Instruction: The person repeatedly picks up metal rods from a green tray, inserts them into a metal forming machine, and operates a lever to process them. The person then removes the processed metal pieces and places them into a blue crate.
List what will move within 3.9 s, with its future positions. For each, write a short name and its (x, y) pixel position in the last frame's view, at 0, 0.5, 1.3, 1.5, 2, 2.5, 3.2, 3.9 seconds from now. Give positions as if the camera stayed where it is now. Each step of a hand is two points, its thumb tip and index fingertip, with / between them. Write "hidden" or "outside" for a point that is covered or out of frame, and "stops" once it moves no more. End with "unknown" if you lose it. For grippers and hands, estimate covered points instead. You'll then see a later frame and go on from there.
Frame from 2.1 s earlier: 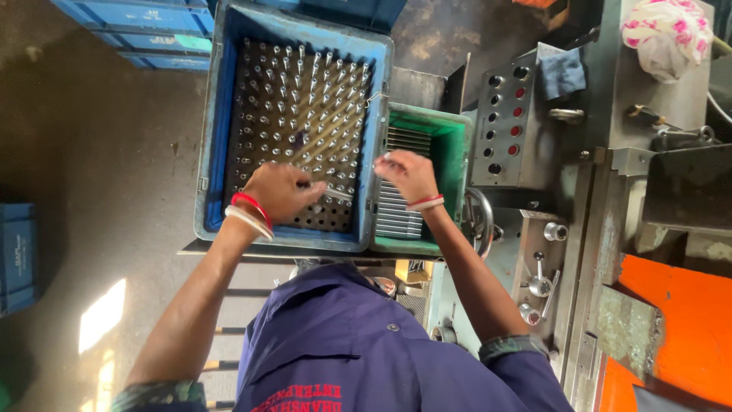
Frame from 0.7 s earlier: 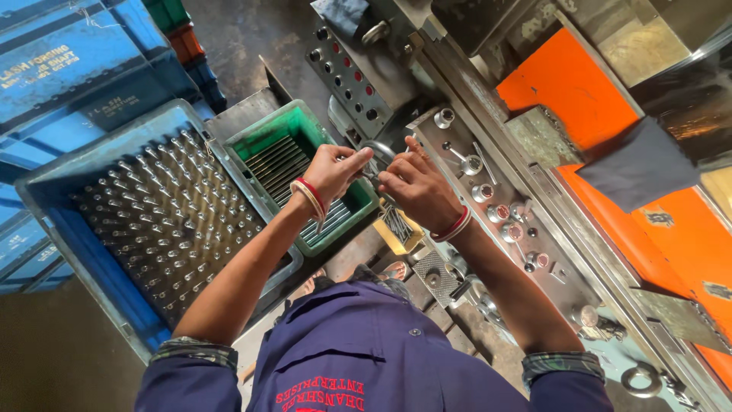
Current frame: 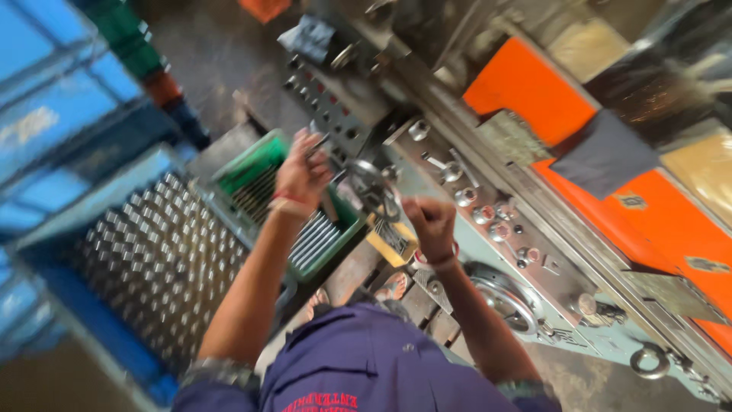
steel rod: (325, 197) (297, 220) (670, 63) (648, 110) hidden hidden hidden (652, 129)
small metal driving clamp: (315, 145) (292, 188) outside hidden hidden hidden hidden hidden
left hand: (306, 135)/(318, 142) (295, 166)/(297, 168) outside (725, 41)/(716, 46) (689, 114)/(689, 114) (682, 118)/(681, 119) (679, 115)/(679, 114) (719, 65)/(715, 76)
right hand: (408, 204)/(420, 221) (475, 355)/(482, 364) outside outside outside outside outside outside

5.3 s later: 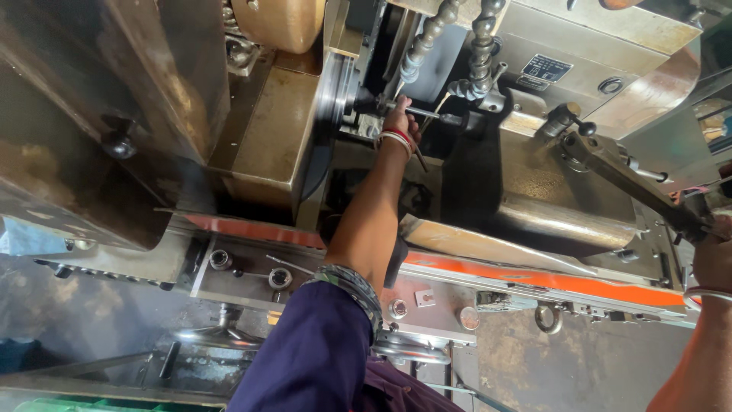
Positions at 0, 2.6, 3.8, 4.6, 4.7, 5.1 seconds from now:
steel rod: (417, 154) (409, 105) (418, 113) hidden hidden hidden
steel rod: (415, 110) (399, 119) (397, 132) (72, 376) (61, 388) outside
small metal driving clamp: (387, 104) (368, 119) hidden (56, 357) (48, 370) outside
small hex key: hidden hidden hidden (149, 327) (98, 356) (28, 405)
long dark machine lever: (635, 185) (631, 188) (616, 182) hidden hidden hidden
left hand: (405, 79)/(415, 91) (378, 86)/(384, 86) (427, 109)/(428, 94) (49, 336)/(68, 350) (42, 349)/(63, 365) outside/(23, 405)
right hand: (720, 217)/(716, 226) (713, 243)/(708, 262) (525, 294)/(539, 280) (150, 339)/(164, 330) (95, 359)/(116, 361) (28, 404)/(58, 407)

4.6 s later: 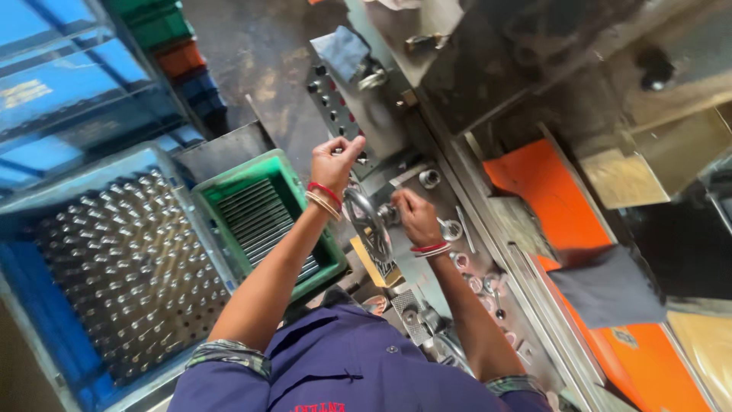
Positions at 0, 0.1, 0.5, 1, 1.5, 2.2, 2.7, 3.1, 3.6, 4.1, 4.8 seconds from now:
steel rod: (350, 172) (342, 172) (312, 182) (251, 193) (229, 194) hidden hidden hidden hidden hidden hidden
steel rod: hidden hidden hidden hidden hidden (177, 305) (212, 245) (264, 252) (292, 265) (285, 274) (285, 263)
small metal driving clamp: (340, 150) (330, 153) (302, 157) (227, 172) (226, 195) (237, 211) (182, 240) (251, 226) (268, 245) (269, 250) (274, 235)
small hex key: (396, 185) (377, 176) (332, 167) hidden hidden (230, 205) (242, 240) (279, 265) (303, 287) (292, 269) hidden
left hand: (361, 136)/(356, 154) (352, 140)/(346, 160) (325, 145)/(323, 163) (223, 146)/(232, 168) (204, 298)/(191, 303) (189, 297)/(189, 307) (173, 224)/(191, 248) (247, 214)/(261, 219) (290, 236)/(289, 246) (290, 247)/(285, 266) (295, 228)/(296, 241)
right hand: (393, 193)/(397, 196) (379, 177)/(377, 188) (338, 166)/(337, 183) (258, 203)/(257, 196) (234, 202)/(230, 199) (233, 215)/(230, 209) (244, 256)/(257, 260) (277, 278)/(289, 275) (303, 295)/(308, 289) (292, 295)/(289, 284) (310, 282)/(322, 308)

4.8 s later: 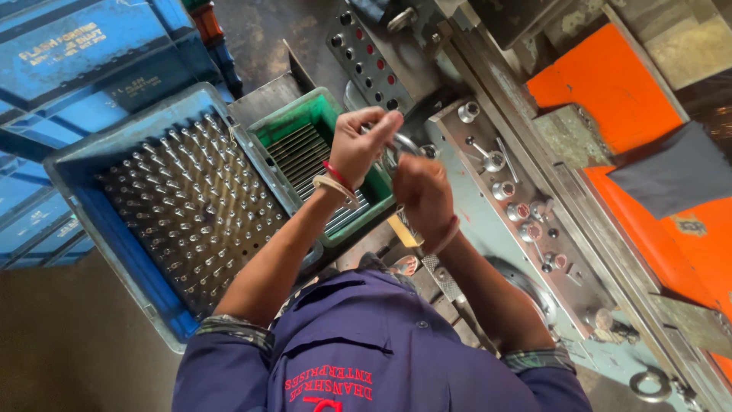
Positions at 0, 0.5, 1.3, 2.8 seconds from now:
steel rod: (380, 154) (288, 186) outside hidden
small metal driving clamp: (368, 127) (280, 164) outside hidden
left hand: (390, 116)/(389, 133) (277, 134)/(281, 134) outside outside
right hand: (410, 165)/(419, 193) (474, 304)/(478, 321) outside outside

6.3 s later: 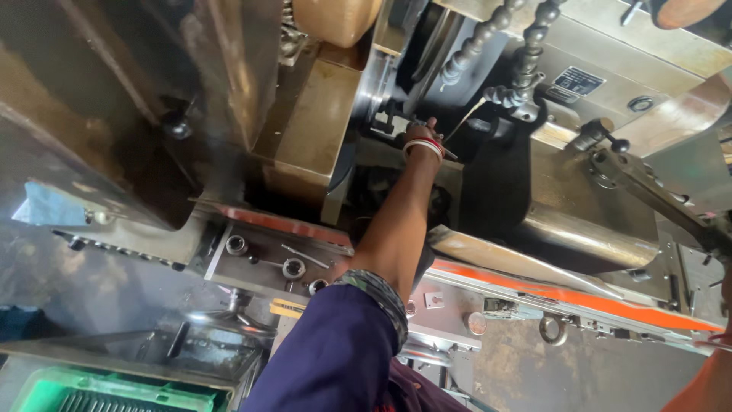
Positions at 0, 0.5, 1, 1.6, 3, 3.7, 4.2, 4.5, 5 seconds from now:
steel rod: (419, 124) (413, 120) (420, 121) (428, 131) outside outside outside hidden hidden
steel rod: (444, 150) (437, 119) (443, 114) (446, 114) hidden hidden hidden hidden hidden
small metal driving clamp: (412, 120) (394, 118) (395, 121) hidden outside outside outside outside outside
left hand: (420, 115)/(431, 110) (417, 88)/(417, 88) (414, 87)/(413, 85) (442, 96)/(443, 90) (36, 400)/outside outside outside outside outside

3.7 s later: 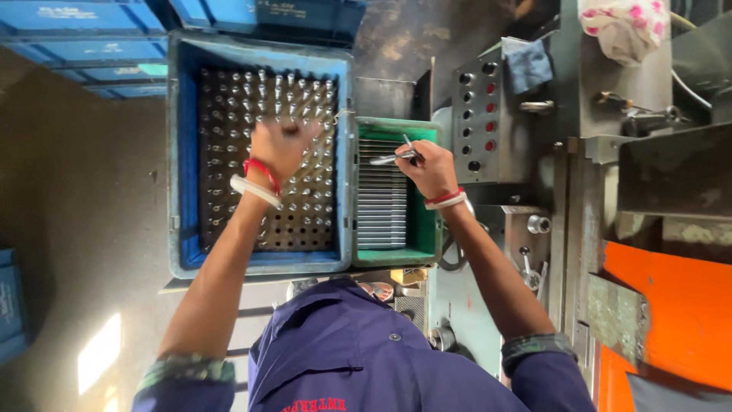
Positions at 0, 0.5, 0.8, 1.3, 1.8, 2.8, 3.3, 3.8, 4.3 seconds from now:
steel rod: (393, 158) (378, 147) hidden hidden hidden hidden hidden hidden hidden
steel rod: hidden hidden (301, 216) (318, 220) (400, 223) (442, 269) (461, 274) (368, 226) (412, 257)
small metal driving clamp: (409, 156) (395, 167) (386, 174) (384, 212) (389, 192) (436, 236) (461, 247) (383, 199) (432, 235)
small hex key: (407, 141) (389, 155) (378, 164) (374, 202) (399, 225) (461, 279) hidden hidden hidden
left hand: (318, 125)/(312, 131) (302, 222)/(302, 227) (307, 218)/(305, 223) (328, 212)/(309, 218) (393, 178)/(395, 191) (459, 249)/(442, 256) (490, 260)/(468, 268) (398, 182)/(398, 185) (447, 221)/(448, 224)
right hand: (399, 160)/(401, 153) (367, 140)/(364, 137) (368, 172)/(375, 165) (369, 218)/(374, 206) (413, 254)/(418, 258) (453, 294)/(459, 286) (469, 308)/(460, 332) (456, 411)/outside outside

